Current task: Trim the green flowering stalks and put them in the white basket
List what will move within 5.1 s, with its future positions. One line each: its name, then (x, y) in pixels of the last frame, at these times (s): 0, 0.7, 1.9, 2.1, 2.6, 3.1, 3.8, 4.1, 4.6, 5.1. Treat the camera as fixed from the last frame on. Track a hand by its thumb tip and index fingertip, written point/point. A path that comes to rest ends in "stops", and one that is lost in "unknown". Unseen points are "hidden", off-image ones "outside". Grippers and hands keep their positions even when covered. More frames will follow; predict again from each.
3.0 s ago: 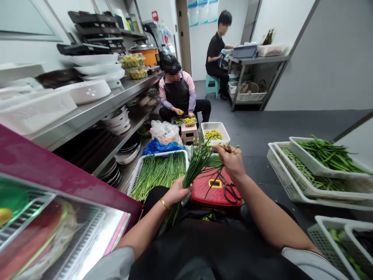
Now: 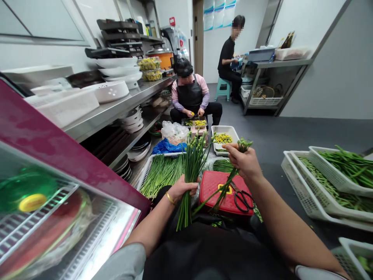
large bunch of green flowering stalks: (191, 176) (191, 178) (187, 180) (181, 175) (189, 175) (193, 178) (197, 178) (195, 180) (197, 185) (193, 176)
small bunch of green flowering stalks: (230, 177) (228, 180) hidden hidden (221, 177) (227, 180) (231, 177) (243, 172) (250, 157) (256, 176)
left hand: (198, 186)/(198, 183) (200, 186)/(204, 179) (193, 189)/(192, 186) (190, 179)/(188, 176) (198, 182)/(196, 182) (199, 188)/(207, 181) (201, 192)/(211, 182) (201, 195)/(208, 188) (201, 201)/(208, 196) (201, 186)/(204, 181)
right hand: (223, 146)/(223, 148) (223, 148)/(230, 152) unknown

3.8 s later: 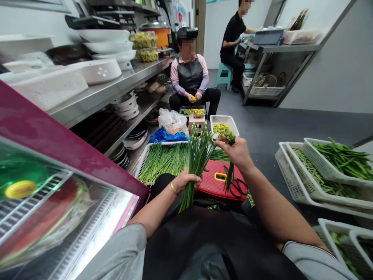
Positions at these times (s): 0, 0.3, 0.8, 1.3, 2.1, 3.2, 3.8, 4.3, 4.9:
large bunch of green flowering stalks: (195, 166) (194, 168) (196, 172) (191, 164) (195, 167) (184, 164) (192, 167) (186, 162) (195, 159)
small bunch of green flowering stalks: (231, 166) (243, 160) (252, 146) (256, 164) (244, 160) (316, 126) (227, 161) (324, 135) (227, 151)
left hand: (200, 180)/(209, 170) (199, 182)/(206, 176) (199, 188)/(206, 183) (199, 174)/(202, 169) (201, 179)/(205, 175) (193, 170)/(196, 165) (199, 178)/(201, 174) (194, 172)/(194, 169) (195, 169)/(196, 168)
right hand: (214, 142)/(216, 144) (244, 128)/(242, 132) (277, 103)/(276, 112) (245, 129)/(241, 128) (227, 130)/(228, 133) outside (218, 133)/(220, 135) outside (215, 131)/(217, 134)

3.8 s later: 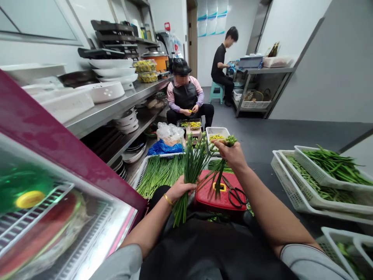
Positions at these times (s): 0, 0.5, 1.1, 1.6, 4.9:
large bunch of green flowering stalks: (190, 176) (185, 172) (194, 168) (195, 170) (200, 164)
small bunch of green flowering stalks: (221, 167) (293, 140) (221, 159) (227, 167) (262, 147)
left hand: (198, 186)/(199, 182) (192, 180)/(193, 178) (193, 178)/(194, 177) (195, 180)/(195, 175) (204, 179)/(202, 180)
right hand: (212, 142)/(214, 144) (345, 91)/(326, 115) (209, 140)/(211, 143) (212, 141)/(214, 144) (266, 119)/(258, 121)

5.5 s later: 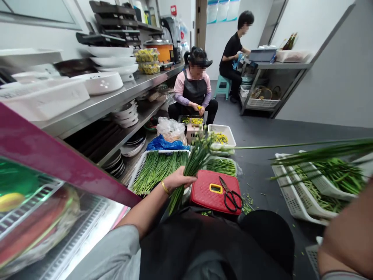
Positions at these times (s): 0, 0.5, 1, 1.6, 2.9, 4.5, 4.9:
large bunch of green flowering stalks: (190, 169) (191, 167) (192, 171) (194, 170) (195, 173) (196, 178) (198, 179)
small bunch of green flowering stalks: (260, 168) (257, 175) (232, 173) (238, 171) (224, 172) (221, 173) (229, 174)
left hand: (198, 180)/(194, 179) (201, 171)/(194, 172) (202, 177)/(197, 177) (203, 175)/(203, 177) (204, 177)/(199, 183) (205, 184)/(197, 190) (206, 187)/(204, 187)

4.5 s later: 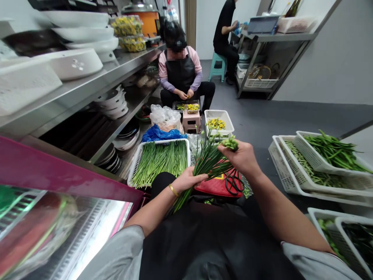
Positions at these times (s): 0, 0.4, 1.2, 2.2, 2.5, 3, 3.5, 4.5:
large bunch of green flowering stalks: (199, 169) (202, 170) (202, 169) (197, 158) (201, 154) (208, 163) (206, 153) (219, 164)
small bunch of green flowering stalks: (228, 162) (237, 163) (268, 169) (234, 163) (222, 161) (221, 163) hidden hidden
left hand: (210, 175)/(201, 181) (211, 178)/(209, 177) (210, 177)/(206, 181) (208, 162)/(206, 164) (212, 161)/(213, 161) (217, 185)/(221, 176) (220, 161)/(215, 158) (231, 179)/(218, 176)

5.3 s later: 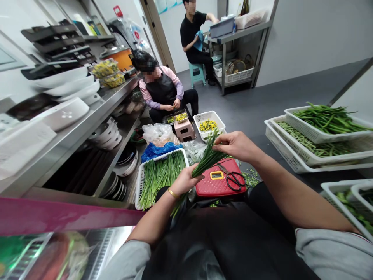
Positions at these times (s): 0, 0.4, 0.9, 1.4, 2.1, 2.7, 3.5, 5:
left hand: (206, 177)/(203, 175) (208, 181)/(200, 181) (207, 175)/(198, 182) (206, 176)/(198, 182) (209, 181)/(201, 185) (208, 182)/(198, 183) (205, 186)/(198, 189) (209, 177)/(204, 178)
right hand: (211, 147)/(214, 150) (214, 137)/(218, 141) (212, 143)/(213, 143) (214, 147)/(213, 144) (216, 151)/(216, 154) (223, 158)/(219, 159) (230, 147)/(228, 146) (212, 170)/(201, 159)

